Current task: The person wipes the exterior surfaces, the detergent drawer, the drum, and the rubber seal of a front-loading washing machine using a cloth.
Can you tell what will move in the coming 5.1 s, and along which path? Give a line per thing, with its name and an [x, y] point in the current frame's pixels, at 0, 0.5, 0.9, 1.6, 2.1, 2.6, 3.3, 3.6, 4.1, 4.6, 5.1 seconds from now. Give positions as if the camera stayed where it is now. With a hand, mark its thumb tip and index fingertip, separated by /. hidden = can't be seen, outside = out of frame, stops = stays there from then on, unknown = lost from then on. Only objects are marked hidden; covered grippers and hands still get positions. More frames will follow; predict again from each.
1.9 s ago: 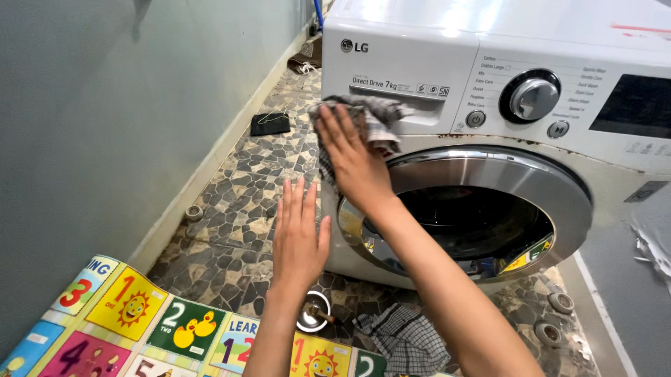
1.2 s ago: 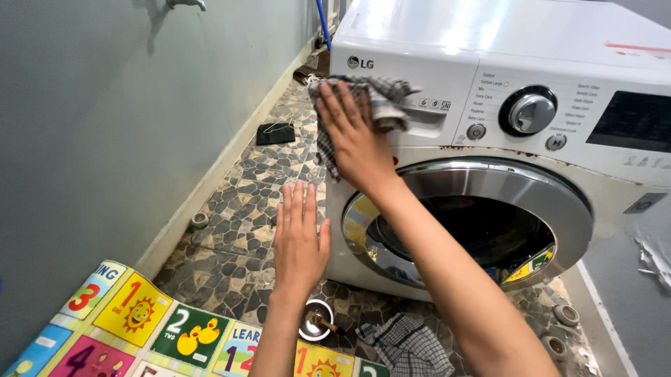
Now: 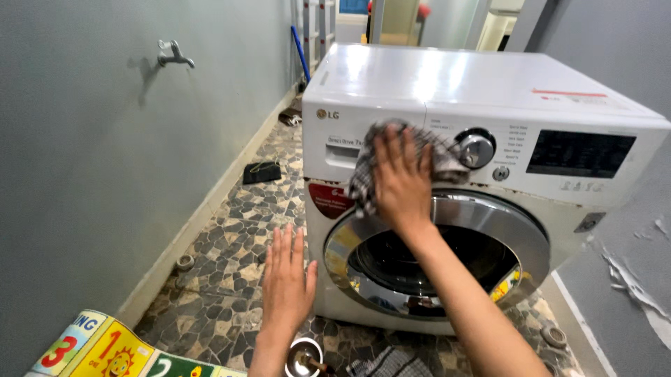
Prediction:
gray checkered cloth: [407, 159] [409, 173] [475, 209] [524, 248] [484, 233] [520, 242] [531, 252] [516, 223] [534, 261] [538, 257] [530, 262]
left hand: [313, 261]/[295, 229] [323, 265]/[309, 232] [334, 268]/[319, 234] [342, 268]/[328, 233] [345, 269]/[330, 234] [347, 273]/[334, 238] [346, 273]/[333, 240] [350, 274]/[336, 241] [351, 279]/[339, 244] [364, 279]/[350, 243] [372, 278]/[359, 244]
right hand: [375, 166]/[379, 132] [399, 186]/[376, 158] [460, 206]/[466, 178] [503, 246]/[536, 230] [467, 244]/[455, 214] [488, 247]/[511, 221] [506, 255]/[544, 232] [480, 243]/[490, 205] [519, 266]/[564, 245] [501, 255]/[553, 237] [502, 264]/[557, 252]

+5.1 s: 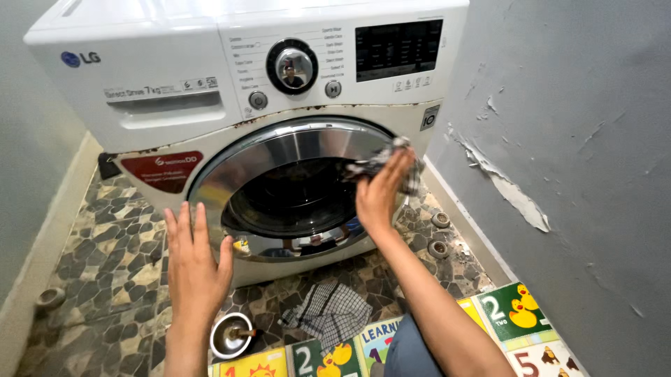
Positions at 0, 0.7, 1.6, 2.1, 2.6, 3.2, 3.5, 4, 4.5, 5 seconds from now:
gray checkered cloth: [388, 164] [368, 196] [377, 183] [396, 191] [358, 147] [364, 140] [388, 139] [384, 137] [412, 147] [418, 147]
left hand: [228, 237]/[198, 206] [229, 239]/[210, 204] [229, 238]/[206, 205] [238, 238]/[216, 206] [255, 238]/[235, 199] [250, 239]/[228, 202] [249, 242]/[226, 203] [249, 239]/[226, 202] [249, 237]/[227, 203] [251, 245]/[230, 210]
right hand: [367, 175]/[406, 148] [378, 193]/[394, 190] [395, 180]/[395, 175] [417, 186]/[411, 180] [347, 147]/[353, 117] [360, 131]/[373, 100] [391, 132]/[403, 105] [382, 127]/[399, 101] [421, 148]/[447, 121] [433, 134]/[444, 125]

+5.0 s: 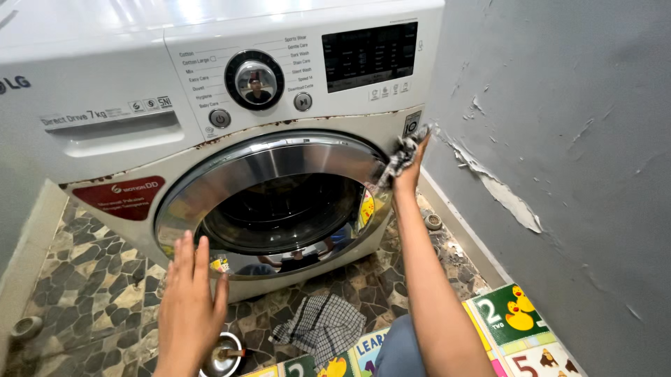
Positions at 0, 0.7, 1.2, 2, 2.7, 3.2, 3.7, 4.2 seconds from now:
gray checkered cloth: [402, 156] [393, 169] [378, 161] [364, 161] [343, 141] [368, 158] [285, 143] [332, 140]
left hand: [225, 273]/[200, 238] [227, 270]/[204, 234] [223, 270]/[201, 234] [202, 280]/[194, 236] [201, 277]/[184, 238] [186, 278]/[166, 239] [183, 280]/[162, 241] [178, 281]/[159, 243]
right hand: [415, 142]/[427, 132] [414, 163]/[407, 157] [389, 143]/[415, 130] [351, 164]/[369, 146] [321, 173]/[314, 138] [346, 178]/[366, 146] [277, 178]/[246, 150] [307, 170]/[302, 133]

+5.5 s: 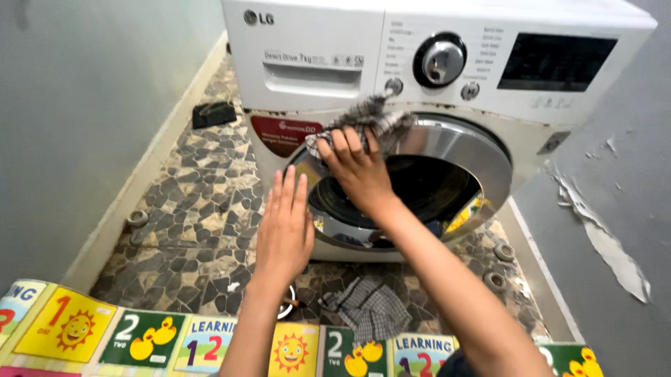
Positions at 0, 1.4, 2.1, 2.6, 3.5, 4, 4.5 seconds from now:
gray checkered cloth: [363, 127] [415, 127] [313, 196] [350, 153] [318, 182] [382, 231] [321, 194]
left hand: [307, 214]/[301, 176] [286, 217]/[273, 176] [287, 214]/[277, 175] [276, 214]/[266, 173] [274, 213]/[267, 171] [281, 212]/[275, 171] [288, 213]/[282, 172]
right hand: [335, 161]/[323, 139] [382, 151]/[372, 121] [308, 230]/[299, 219] [326, 187]/[304, 155] [303, 189]/[322, 169] [357, 251]/[371, 222] [290, 215]/[319, 189]

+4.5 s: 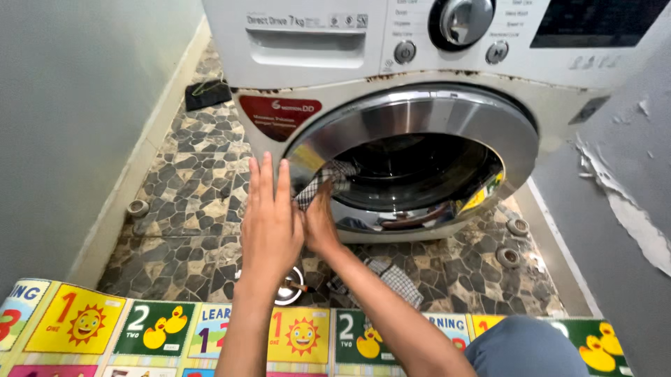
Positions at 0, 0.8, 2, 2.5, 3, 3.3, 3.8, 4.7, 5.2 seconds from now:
gray checkered cloth: [326, 181] [373, 214] [367, 186] [419, 185] [364, 172] [420, 186] [365, 185] [377, 206] [444, 214]
left hand: [290, 207]/[280, 161] [299, 209]/[289, 166] [346, 222]/[346, 194] [347, 226]/[349, 190] stops
right hand: [294, 205]/[323, 175] [361, 234]/[372, 204] [342, 223]/[355, 185] [393, 208]/[408, 180] [347, 182]/[362, 161] [401, 207]/[409, 180] [341, 198]/[359, 175] [359, 229]/[368, 201] [426, 234]/[436, 208]

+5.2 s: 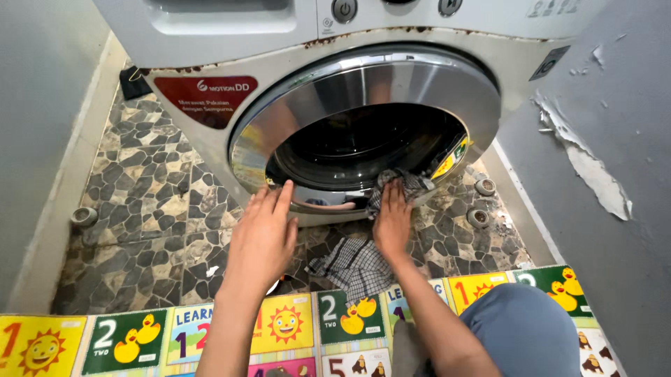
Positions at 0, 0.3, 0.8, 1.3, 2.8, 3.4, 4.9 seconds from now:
gray checkered cloth: [398, 188] [338, 195] [394, 191] [309, 170] [384, 110] [329, 120] [359, 136]
left hand: [294, 220]/[286, 181] [289, 222]/[281, 182] [285, 222]/[275, 183] [277, 222]/[270, 183] [280, 221]/[271, 184] [277, 224]/[269, 188] [278, 223]/[267, 193]
right hand: [383, 211]/[390, 184] [323, 218]/[324, 191] [378, 221]/[383, 191] [287, 184]/[299, 155] [391, 99]/[386, 85] [318, 94]/[318, 88] [330, 141]/[353, 114]

